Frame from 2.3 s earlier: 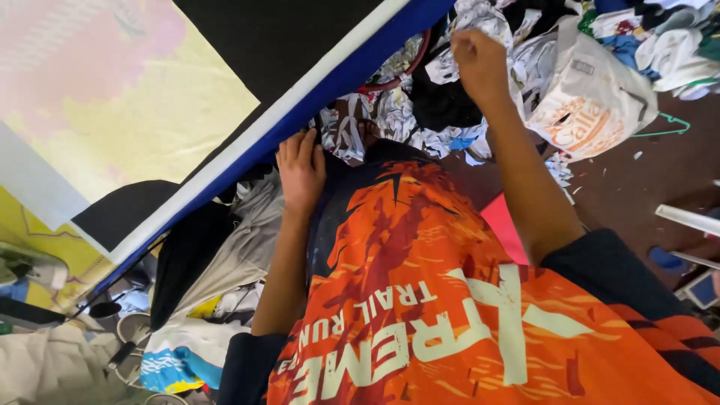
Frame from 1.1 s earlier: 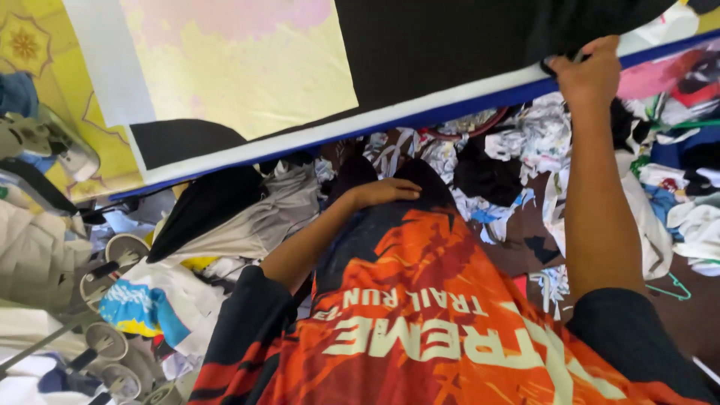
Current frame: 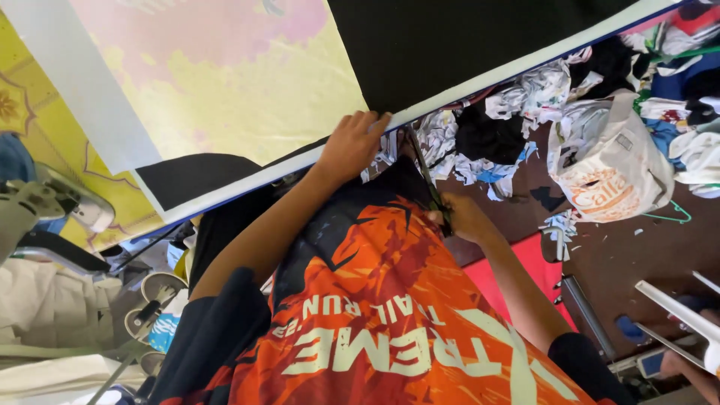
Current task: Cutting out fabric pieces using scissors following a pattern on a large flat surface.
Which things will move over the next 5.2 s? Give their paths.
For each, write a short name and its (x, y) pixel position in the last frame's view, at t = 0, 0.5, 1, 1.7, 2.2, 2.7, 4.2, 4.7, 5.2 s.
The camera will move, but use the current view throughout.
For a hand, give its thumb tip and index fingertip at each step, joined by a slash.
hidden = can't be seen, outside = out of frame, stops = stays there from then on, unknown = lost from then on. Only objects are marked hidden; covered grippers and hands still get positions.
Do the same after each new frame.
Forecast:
black-handled scissors: (431, 187) (434, 181) (408, 175) (387, 153) (384, 144) (371, 125) (350, 75) (338, 48) (328, 19)
left hand: (381, 136)/(389, 118) (376, 140)/(396, 113) (327, 116)/(328, 95) (338, 120)/(334, 95) (338, 121)/(336, 96) (344, 177)/(348, 177) (322, 122)/(339, 108) stops
right hand: (428, 216)/(442, 213) (427, 212)/(438, 211) (405, 207)/(416, 207) (374, 181)/(397, 181) (376, 179)/(396, 183) (356, 149)/(378, 162) (334, 99)/(360, 120) (321, 70)/(350, 93) (307, 37)/(339, 66)

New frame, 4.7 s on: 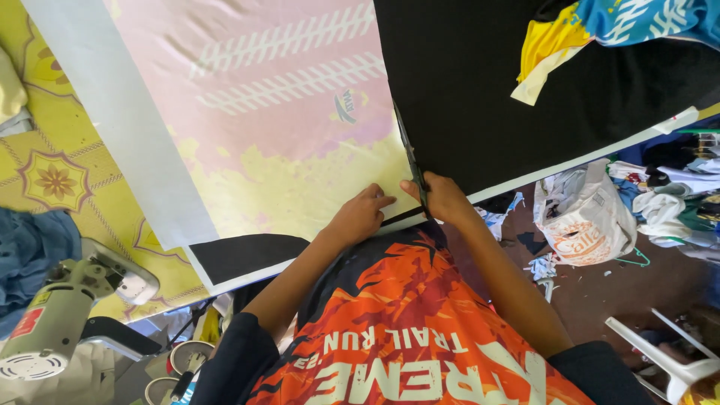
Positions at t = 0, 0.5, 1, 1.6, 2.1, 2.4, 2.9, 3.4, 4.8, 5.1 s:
black-handled scissors: (413, 165) (406, 142) (402, 127) (394, 98) (390, 82) (386, 63) (388, 34) (378, 2) outside outside
left hand: (377, 213)/(394, 202) (379, 212)/(394, 202) (379, 208)/(395, 201) (377, 208)/(394, 202) (376, 207)/(394, 201) (375, 208)/(393, 201) (374, 209)/(394, 201) (388, 181)/(405, 162) (386, 166)/(406, 143) (387, 165)/(406, 143)
right hand: (399, 185)/(418, 201) (390, 159)/(408, 176) (389, 144)/(404, 163) (379, 113)/(396, 137) (374, 96)/(392, 125) (370, 77)/(388, 106) (361, 47)/(387, 81) (355, 11)/(381, 49) outside/(372, 29) outside/(366, 9)

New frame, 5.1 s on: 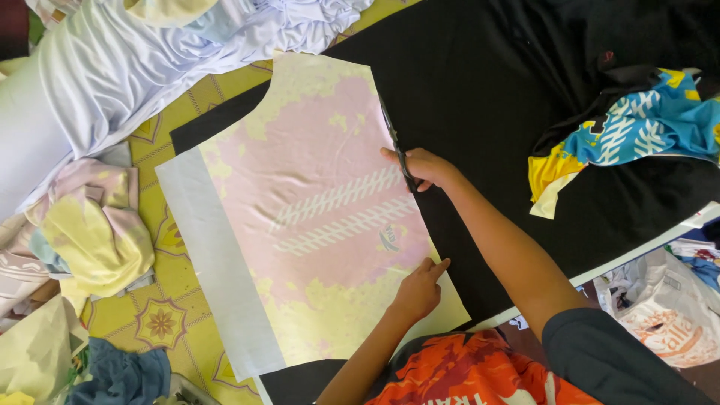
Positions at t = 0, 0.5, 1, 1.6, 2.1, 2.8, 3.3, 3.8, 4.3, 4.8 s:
black-handled scissors: (397, 147) (393, 137) (386, 117) (378, 98) (371, 80) (395, 130) (544, 175) (554, 176) (567, 152) (583, 175)
large black fabric: (495, 135) (495, 135) (495, 135) (495, 135) (495, 135) (495, 135) (495, 135) (566, 163) (581, 165) (561, 150)
blue and yellow printed fabric: (633, 130) (633, 130) (633, 130) (633, 130) (633, 130) (633, 130) (633, 130) (633, 130) (655, 126) (643, 130)
left hand: (432, 285)/(447, 264) (432, 284)/(448, 263) (430, 284)/(447, 259) (430, 283)/(447, 258) (430, 283)/(447, 259) (432, 285)/(449, 261) (488, 217)/(490, 193) (494, 178)/(491, 152) (489, 194)/(482, 183) outside
right hand: (380, 151)/(399, 172) (377, 143)/(396, 164) (369, 115)/(391, 144) (362, 97)/(384, 125) (355, 79)/(378, 111) (383, 140)/(392, 156) (539, 184)/(542, 204) (548, 180)/(550, 202) (560, 162)/(555, 179) (618, 196)/(619, 206)

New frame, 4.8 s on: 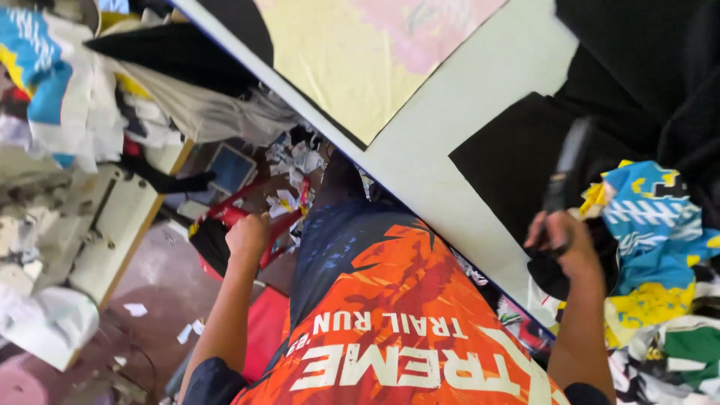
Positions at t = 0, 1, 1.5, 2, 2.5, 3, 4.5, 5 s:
black-handled scissors: (561, 186) (393, 174) (391, 174) (372, 165) (368, 162) (351, 147) (321, 125) (316, 118)
small black fabric offcut: (242, 23) (242, 23) (329, 106) (331, 105) (288, 55) (280, 41) (261, 23) (253, 18)
left hand: (264, 215)/(258, 227) (348, 182)/(361, 152) (347, 182)/(360, 152) (349, 184)/(358, 152) (342, 171)/(351, 141) stops
right hand: (548, 223)/(536, 231) (389, 203)/(423, 199) (388, 202)/(420, 197) (370, 191)/(400, 190) (370, 185)/(394, 192) (351, 166)/(377, 174) (315, 141)/(345, 146) (314, 134)/(343, 142)

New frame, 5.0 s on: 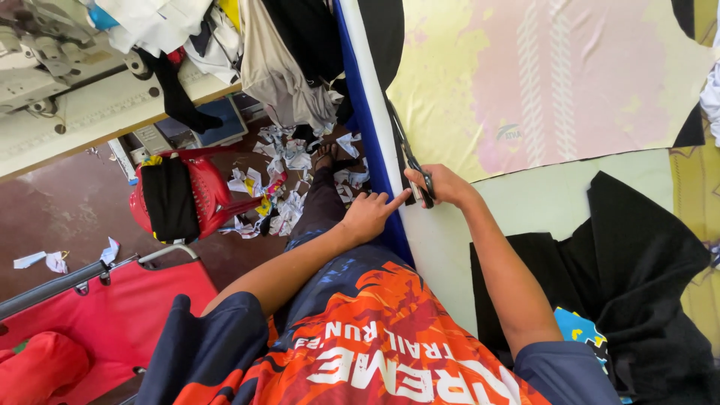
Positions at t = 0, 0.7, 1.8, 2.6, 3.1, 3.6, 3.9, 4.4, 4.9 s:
black-handled scissors: (409, 158) (410, 149) (362, 120) (368, 115) (387, 98) (398, 88) (400, 85) (407, 64) (414, 44)
small black fabric offcut: (384, 36) (384, 35) (379, 16) (381, 10) stops
left hand: (382, 210)/(410, 190) (381, 209)/(410, 191) (346, 90)/(377, 75) (350, 89)/(379, 74) (353, 93)/(378, 72) (356, 84)/(378, 73) stops
right hand: (402, 169)/(416, 188) (397, 163)/(417, 180) (346, 124)/(336, 146) (353, 122)/(345, 149) (372, 103)/(369, 135) (382, 98)/(386, 129) (385, 94)/(392, 125) (396, 73)/(400, 105) (406, 55)/(412, 86)

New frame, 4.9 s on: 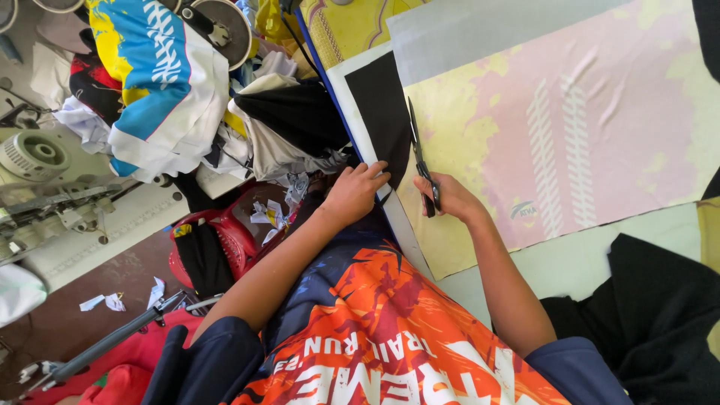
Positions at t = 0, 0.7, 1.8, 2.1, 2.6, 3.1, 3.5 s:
black-handled scissors: (420, 160) (417, 139) (411, 111) (409, 115) (403, 134) (491, 274) (527, 324)
small black fabric offcut: (381, 113) (382, 111) (382, 110) (379, 110) (372, 115) (346, 174) hidden
left hand: (367, 188)/(387, 177) (369, 187)/(386, 177) (368, 186)/(385, 177) (367, 187)/(385, 177) (360, 187)/(375, 175) (331, 195)/(340, 183) (335, 188)/(345, 183)
right hand: (413, 176)/(421, 198) (408, 155)/(420, 175) (399, 123)/(416, 147) (391, 127)/(416, 149) (385, 147)/(409, 162) (462, 294)/(469, 291) (503, 328)/(509, 332)

